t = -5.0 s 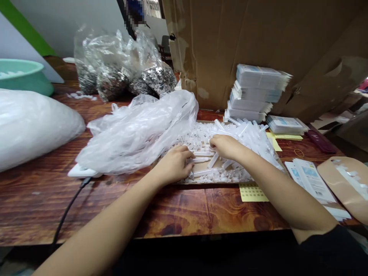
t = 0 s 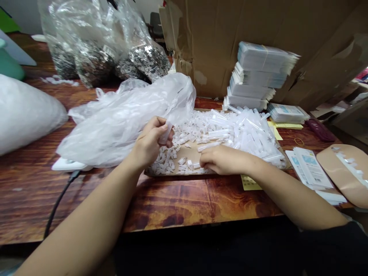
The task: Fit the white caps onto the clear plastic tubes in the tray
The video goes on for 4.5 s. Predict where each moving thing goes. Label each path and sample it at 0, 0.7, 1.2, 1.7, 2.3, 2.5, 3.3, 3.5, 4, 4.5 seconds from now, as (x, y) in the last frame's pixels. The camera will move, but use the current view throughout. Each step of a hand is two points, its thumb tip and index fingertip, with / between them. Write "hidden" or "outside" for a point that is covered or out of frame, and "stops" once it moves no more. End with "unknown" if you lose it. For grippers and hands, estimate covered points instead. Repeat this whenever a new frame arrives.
small bunch of clear plastic tubes: (166, 134) (200, 141) (200, 147) (202, 144) (190, 136) (196, 140) (201, 146) (202, 148) (204, 153) (205, 150)
left hand: (169, 126)/(165, 128) (197, 145)/(193, 149) (198, 150)/(195, 152) (196, 146)/(191, 148) (193, 141)/(190, 142) (196, 143)/(194, 147) (200, 151)/(197, 153) (200, 151)/(196, 155) (205, 154)/(194, 156) unknown
right hand: (207, 164)/(207, 170) (208, 144)/(204, 147) (209, 147)/(205, 153) (209, 149)/(204, 150) (210, 136)/(212, 134) (212, 135)/(214, 131) (205, 148)/(203, 145) (204, 152)/(203, 151) (204, 156)/(205, 155) (207, 135)/(213, 153)

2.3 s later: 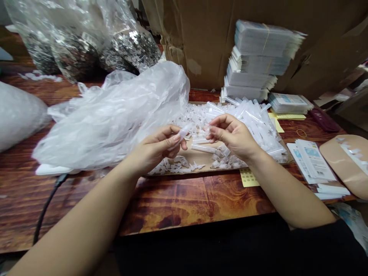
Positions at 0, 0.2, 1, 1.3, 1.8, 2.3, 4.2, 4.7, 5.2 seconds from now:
large translucent white plastic bag: (115, 119) (115, 119) (115, 119) (115, 119) (115, 119) (115, 119) hidden hidden (107, 114)
small bunch of clear plastic tubes: (183, 133) (189, 137) (194, 144) (196, 146) (198, 151) (200, 148) hidden hidden hidden
left hand: (185, 138)/(183, 140) (189, 141)/(187, 144) (194, 150)/(191, 151) (194, 150)/(190, 154) (199, 153)/(188, 155) unknown
right hand: (205, 132)/(207, 130) (205, 131)/(209, 126) (199, 147)/(197, 142) (198, 151)/(198, 149) (198, 155)/(200, 154) (200, 132)/(209, 150) (225, 121)/(224, 117) (236, 112)/(244, 111) (220, 123)/(223, 122)

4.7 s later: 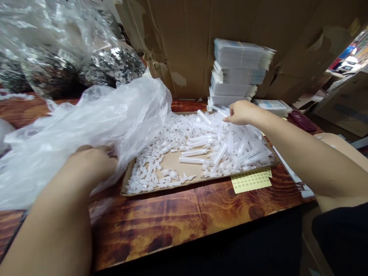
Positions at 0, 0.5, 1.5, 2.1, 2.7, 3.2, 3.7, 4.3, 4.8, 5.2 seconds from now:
large translucent white plastic bag: hidden (87, 133) (79, 142) stops
clear plastic tubes with white caps: hidden hidden (148, 142) (160, 147) (151, 143) (169, 149) (175, 162) (174, 158) (174, 155) (174, 153)
right hand: (223, 120)/(231, 118) (208, 132)/(211, 131) (168, 156)/(167, 154) (178, 154)/(176, 155) (180, 152)/(179, 155) (178, 147)/(184, 144) (185, 158)/(178, 157) (179, 157)/(186, 161) (185, 152)/(181, 151) (180, 151)/(175, 150)

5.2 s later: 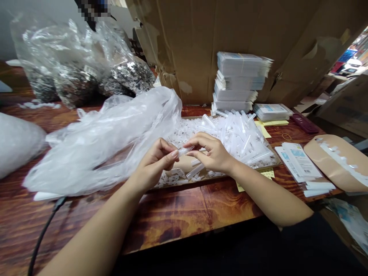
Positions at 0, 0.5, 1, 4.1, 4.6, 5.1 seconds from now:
large translucent white plastic bag: (105, 143) (105, 143) (105, 143) (109, 123) (113, 124) (121, 126)
left hand: (180, 153)/(170, 156) (187, 158)/(177, 161) (185, 156)/(176, 160) (148, 127)/(135, 120) unknown
right hand: (188, 151)/(184, 150) (188, 152)/(194, 155) (186, 156)/(190, 157) (202, 144)/(194, 139) (208, 135)/(202, 129) (182, 177)/(180, 180)

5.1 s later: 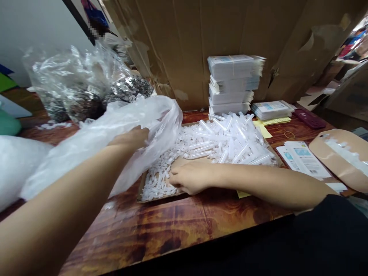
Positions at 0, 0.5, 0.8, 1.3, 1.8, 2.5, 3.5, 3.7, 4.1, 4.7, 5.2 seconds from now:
handful of clear plastic tubes: hidden hidden (180, 157) (185, 160) (186, 158) (189, 157) (216, 161) (213, 163) (224, 151) (202, 162) (201, 161)
right hand: (180, 186)/(180, 189) (200, 178)/(198, 180) (199, 176)/(197, 178) (197, 177)/(195, 178) (184, 185)/(182, 183) (191, 175)/(187, 176) (220, 182)/(210, 184) (220, 182)/(208, 183) (222, 170)/(215, 170) (206, 197)/(202, 193) (223, 151)/(222, 149)

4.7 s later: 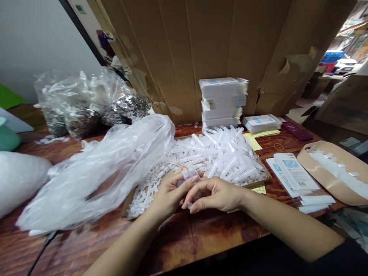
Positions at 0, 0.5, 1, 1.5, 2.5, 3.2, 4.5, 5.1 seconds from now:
handful of clear plastic tubes: (187, 177) (188, 176) (193, 179) (186, 177) (185, 174) (185, 174) (189, 170) (167, 161)
left hand: (197, 176)/(200, 176) (194, 180)/(196, 180) (192, 182)/(196, 179) (188, 180)/(189, 184) (191, 180)/(192, 179) (189, 181)/(194, 180) (179, 175)/(186, 172) (175, 160)/(177, 164)
right hand: (188, 214)/(186, 210) (207, 166)/(206, 164) (201, 172)/(198, 176) (189, 170)/(189, 176) (200, 164)/(199, 165) (190, 173)/(195, 170) (191, 169)/(197, 174) (220, 138)/(225, 135)

